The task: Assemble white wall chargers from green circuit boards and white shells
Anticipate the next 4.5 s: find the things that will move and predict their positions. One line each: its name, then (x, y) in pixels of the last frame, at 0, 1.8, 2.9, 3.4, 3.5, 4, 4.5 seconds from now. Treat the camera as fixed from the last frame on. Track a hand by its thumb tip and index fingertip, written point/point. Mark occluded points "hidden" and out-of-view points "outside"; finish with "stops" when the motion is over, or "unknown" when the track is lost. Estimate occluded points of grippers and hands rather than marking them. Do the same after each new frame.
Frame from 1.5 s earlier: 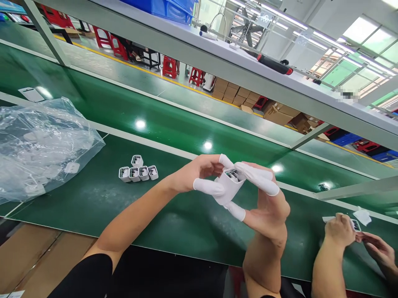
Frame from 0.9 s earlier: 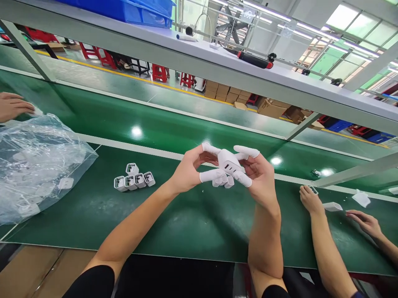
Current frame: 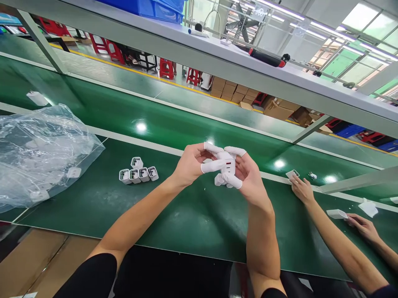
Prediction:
white wall charger: (227, 164) (182, 143) stops
green circuit board: (312, 175) (312, 175) (312, 175) (312, 175) (312, 175) (312, 175) (253, 157)
left hand: (228, 169)/(223, 155) (189, 123)/(184, 124) unknown

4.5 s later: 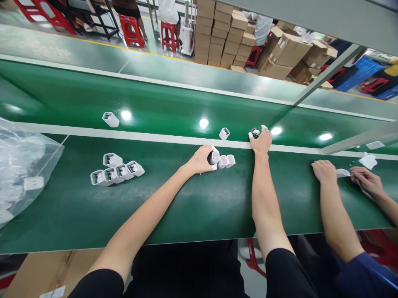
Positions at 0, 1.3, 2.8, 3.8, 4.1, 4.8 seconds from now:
white charger shell: (214, 156) (211, 139) (203, 152) (204, 150) (206, 150) (214, 135)
green circuit board: (256, 132) (232, 150) (227, 163) (212, 151) (210, 149) hidden
left hand: (214, 166)/(215, 158) (212, 148)/(216, 127) (207, 152)/(227, 132) (212, 160)/(226, 130) (217, 167)/(226, 131) (207, 120)/(207, 133)
right hand: (252, 133)/(262, 126) (230, 167)/(251, 130) (215, 179)/(241, 150) (207, 186)/(242, 137) (206, 174)/(215, 157) (219, 159)/(233, 116)

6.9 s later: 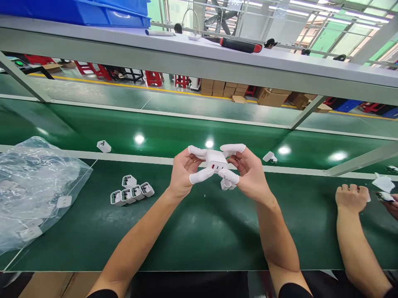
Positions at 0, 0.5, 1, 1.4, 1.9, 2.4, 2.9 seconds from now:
white charger shell: (216, 161) (254, 164) (209, 155) (187, 151) (171, 149) stops
white charger shell: (226, 184) (226, 184) (226, 184) (226, 184) (226, 184) (226, 184) (218, 174)
green circuit board: (274, 160) (274, 160) (274, 160) (274, 160) (274, 160) (274, 160) (229, 155)
left hand: (216, 174)/(205, 155) (207, 164)/(206, 157) (201, 155)/(197, 154) (185, 155)/(186, 154) (184, 151)/(178, 146) (227, 192)/(224, 182) (219, 180)/(215, 174)
right hand: (216, 174)/(222, 150) (212, 171)/(211, 159) (211, 167)/(212, 148) (215, 168)/(212, 152) (220, 167)/(217, 150) (241, 146)/(240, 141) (229, 159)/(231, 154)

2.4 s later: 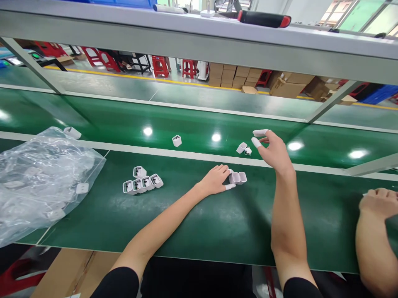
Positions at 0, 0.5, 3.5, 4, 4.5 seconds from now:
white charger shell: (234, 177) (226, 168) hidden hidden hidden
white charger shell: (241, 147) (241, 147) (223, 163) stops
green circuit board: (248, 151) (240, 150) (246, 177) (243, 180) hidden
left hand: (235, 187)/(232, 177) (227, 175)/(223, 168) (223, 176)/(238, 158) (224, 176)/(238, 158) (228, 177)/(238, 159)
right hand: (253, 141)/(252, 135) (238, 154)/(240, 149) (240, 194)/(267, 163) (295, 165)/(296, 169) unknown

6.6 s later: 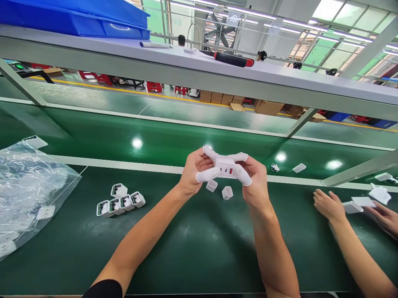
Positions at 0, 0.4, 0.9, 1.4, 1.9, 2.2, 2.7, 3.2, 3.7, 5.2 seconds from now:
white charger shell: (225, 166) (223, 172) (219, 163) (192, 156) (170, 153) (149, 150) (80, 141) stops
left hand: (222, 172)/(216, 160) (219, 193)/(220, 162) (217, 177)/(216, 156) (192, 161)/(193, 156) (190, 138)/(189, 142) unknown
right hand: (226, 166)/(227, 162) (223, 183)/(229, 165) (238, 169)/(234, 153) (261, 148)/(252, 152) (271, 146)/(259, 154) (217, 174)/(222, 184) (197, 182)/(187, 174) outside outside (208, 237)/(209, 246)

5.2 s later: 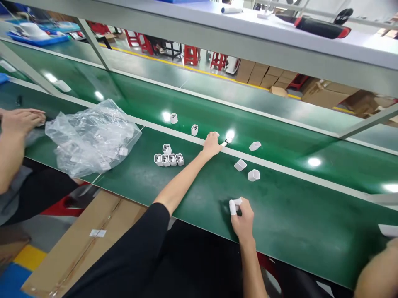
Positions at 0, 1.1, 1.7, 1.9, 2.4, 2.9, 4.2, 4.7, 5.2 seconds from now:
green circuit board: hidden (237, 138) (286, 137) (287, 143) (268, 183) (263, 156) (262, 144) (265, 144) hidden
white charger shell: (255, 146) hidden (230, 134) (245, 132) (247, 144) (248, 144) (253, 144) (262, 146) (272, 146)
left hand: (226, 144)/(221, 138) (238, 147)/(244, 130) (235, 138)/(232, 134) (242, 134)/(251, 127) (241, 144)/(247, 137) (245, 143)/(249, 140) (253, 137)/(255, 137) (265, 132)/(271, 144) (268, 136)/(271, 129)
right hand: (232, 201)/(231, 207) (236, 146)/(239, 136) (297, 136)/(277, 130) (327, 161)/(320, 150) outside/(397, 211) (237, 175)/(267, 147) unknown

